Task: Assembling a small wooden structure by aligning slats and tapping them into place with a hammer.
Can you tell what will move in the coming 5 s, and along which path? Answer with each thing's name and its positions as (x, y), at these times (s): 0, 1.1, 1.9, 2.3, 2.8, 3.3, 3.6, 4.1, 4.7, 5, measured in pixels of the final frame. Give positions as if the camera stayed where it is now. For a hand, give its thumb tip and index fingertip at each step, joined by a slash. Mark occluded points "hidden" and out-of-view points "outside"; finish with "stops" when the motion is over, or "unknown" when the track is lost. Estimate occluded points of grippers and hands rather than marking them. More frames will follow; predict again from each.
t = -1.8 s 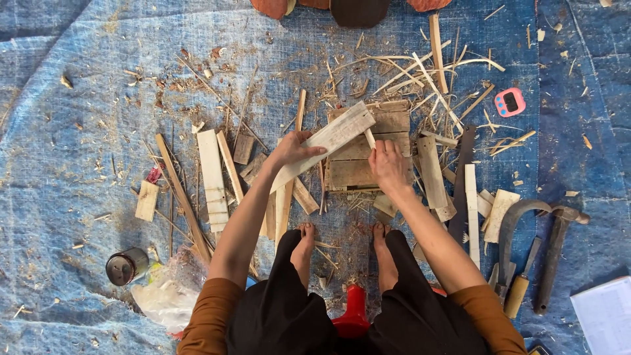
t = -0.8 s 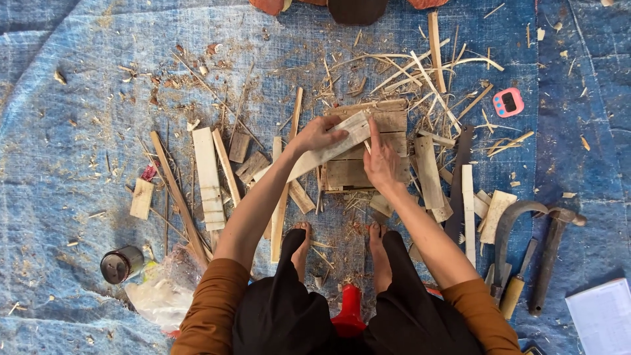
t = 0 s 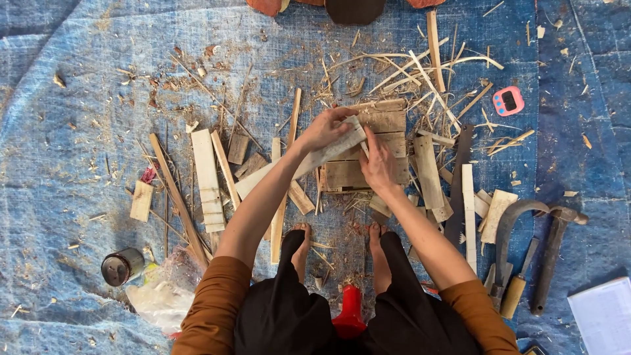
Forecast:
right hand: (363, 148)/(365, 125) (364, 148)/(366, 134) (361, 119)/(358, 112) (361, 119)/(358, 113) (361, 118)/(357, 112) (361, 119)/(357, 111) stops

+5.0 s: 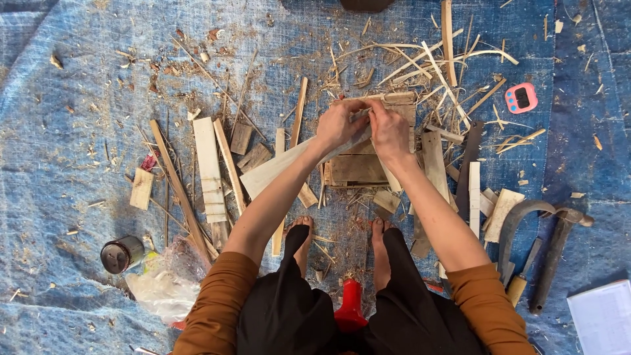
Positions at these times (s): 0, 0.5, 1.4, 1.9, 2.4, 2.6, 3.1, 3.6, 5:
long pale wooden slat: (306, 157) (307, 158) (288, 179) (276, 196) (272, 194) (271, 199) (275, 197) (276, 193) (297, 163)
weathered brown wooden slat: hidden hidden hidden hidden (407, 148) (404, 149) (400, 163) (445, 209) (355, 138)
tan wooden slat with a knot: (435, 168) (435, 168) (433, 160) (443, 169) (427, 136) (420, 133) (414, 146) (465, 164) (466, 179)
left hand: (368, 119)/(367, 107) (365, 123)/(368, 116) (308, 125)/(310, 114) (292, 142)/(292, 132) (293, 141)/(291, 130) (288, 147)/(287, 136) (295, 146)/(295, 135) (297, 143)/(297, 132) (334, 114)/(341, 122)
right hand: (368, 112)/(364, 101) (367, 113)/(366, 91) (432, 186)/(445, 181) (447, 192)/(453, 181) (419, 154)/(418, 156) (417, 150)/(417, 150) (417, 162)/(424, 170) (457, 178)/(461, 175) (361, 159)/(371, 167)

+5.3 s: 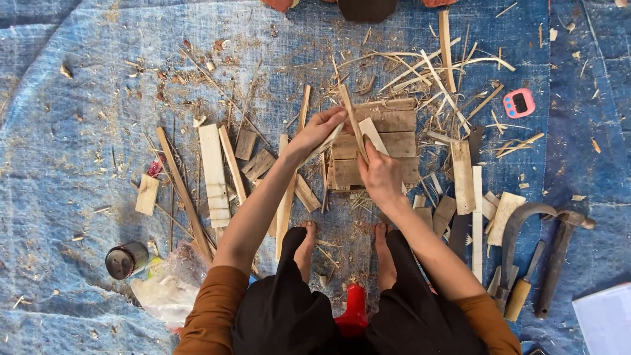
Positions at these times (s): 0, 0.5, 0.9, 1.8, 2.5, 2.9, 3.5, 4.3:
long pale wooden slat: (301, 165) (293, 166) (295, 149) (294, 149) (293, 147) (290, 147) (293, 145) (296, 145)
weathered brown wooden slat: (355, 128) (356, 142) (358, 153) (361, 154) stops
left hand: (344, 113)/(352, 114) (342, 112)/(341, 131) (342, 111)/(343, 111) (342, 113)/(350, 106) (346, 113)/(353, 108) stops
right hand: (360, 154)/(363, 138) (354, 160)/(359, 146) (357, 163)/(360, 150) (362, 164)/(364, 151) (369, 151)/(373, 136) (371, 113)/(363, 96) (377, 124)/(365, 119) (361, 133)/(367, 129)

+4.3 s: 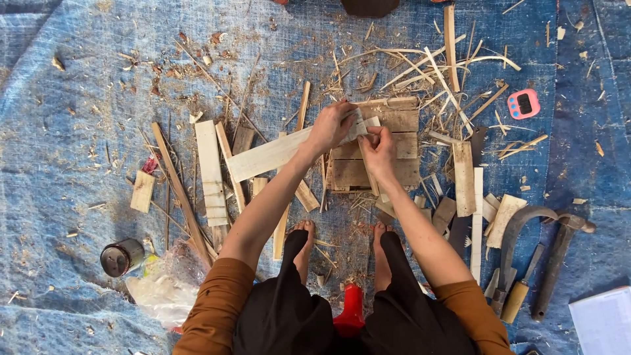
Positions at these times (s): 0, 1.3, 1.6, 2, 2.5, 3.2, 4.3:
right hand: (362, 135)/(368, 131) (368, 119)/(366, 117) (368, 120)/(368, 118) (366, 122)/(365, 120) (367, 117)/(365, 114) (361, 114)/(356, 111) (361, 116)/(355, 112)

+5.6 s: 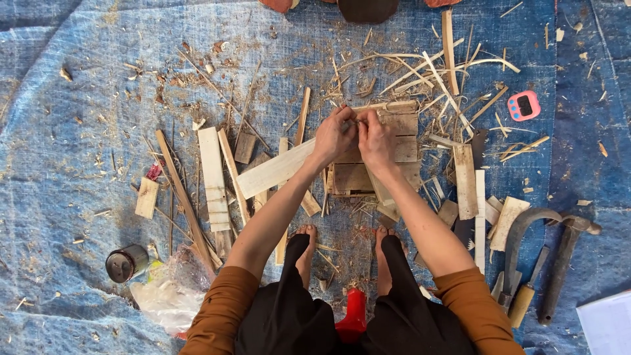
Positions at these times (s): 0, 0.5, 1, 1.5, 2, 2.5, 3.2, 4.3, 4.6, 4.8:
curved billhook knife: (511, 260) (511, 260) (511, 260) (520, 273) (517, 271) (482, 271) stops
claw hammer: (563, 261) (563, 261) (563, 261) (563, 261) (563, 261) (556, 261) (560, 258) (569, 259) (511, 232) (439, 197)
right hand: (360, 122)/(357, 118) (369, 129)/(368, 115) (482, 242)/(481, 240) (483, 278)/(506, 280) (495, 292)/(513, 293) (520, 292)/(540, 299) (534, 291)/(561, 290) (544, 285)/(547, 281) (487, 237)/(501, 226) (426, 209)/(430, 207)

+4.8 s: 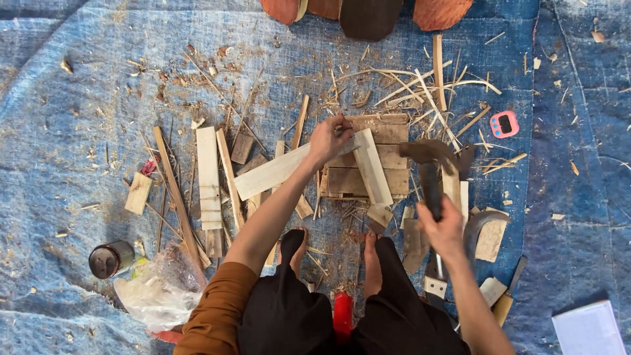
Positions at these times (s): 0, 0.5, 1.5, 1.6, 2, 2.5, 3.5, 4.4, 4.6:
short pale wooden slat: (374, 168) (374, 168) (396, 160) (405, 154) (400, 156) stops
claw hammer: (432, 195) (398, 161) (412, 165) (400, 165) (379, 162) (379, 157) (378, 159) (383, 165) (383, 165)
right hand: (420, 204)/(424, 203) (385, 173)/(398, 170) (399, 165)/(412, 154) (386, 168)/(402, 144) (372, 172)/(382, 144) (373, 167)/(383, 138) (372, 168)/(381, 139) (366, 177)/(380, 169) (363, 178)/(379, 171)

